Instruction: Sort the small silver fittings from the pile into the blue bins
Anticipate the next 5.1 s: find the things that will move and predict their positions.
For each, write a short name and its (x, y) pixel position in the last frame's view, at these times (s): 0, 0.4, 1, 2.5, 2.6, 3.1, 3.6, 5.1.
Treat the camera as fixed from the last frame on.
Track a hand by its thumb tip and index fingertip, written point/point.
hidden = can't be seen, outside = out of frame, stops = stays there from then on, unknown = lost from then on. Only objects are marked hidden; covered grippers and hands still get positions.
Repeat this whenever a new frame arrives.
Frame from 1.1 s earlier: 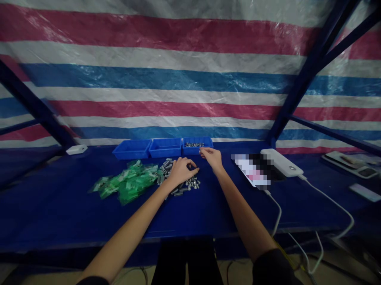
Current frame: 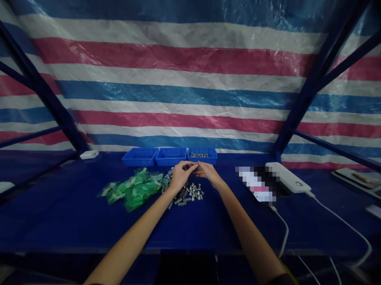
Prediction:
small silver fitting: (197, 164) (193, 161) (201, 153) hidden hidden hidden hidden hidden
small silver fitting: hidden hidden hidden (194, 162) (194, 162) (199, 163) (198, 155) hidden
left hand: (196, 165)/(196, 164) (194, 162)/(193, 163) (187, 162)/(187, 160) (193, 163)/(192, 169) (194, 164)/(193, 171) (192, 163)/(191, 168) (183, 182)/(189, 178) (191, 165)/(191, 164)
right hand: (197, 162)/(193, 164) (195, 162)/(192, 162) (203, 158)/(202, 153) (197, 165)/(196, 163) (196, 164)/(195, 162) (198, 161)/(197, 162) (199, 159)/(198, 154) (200, 162)/(200, 160)

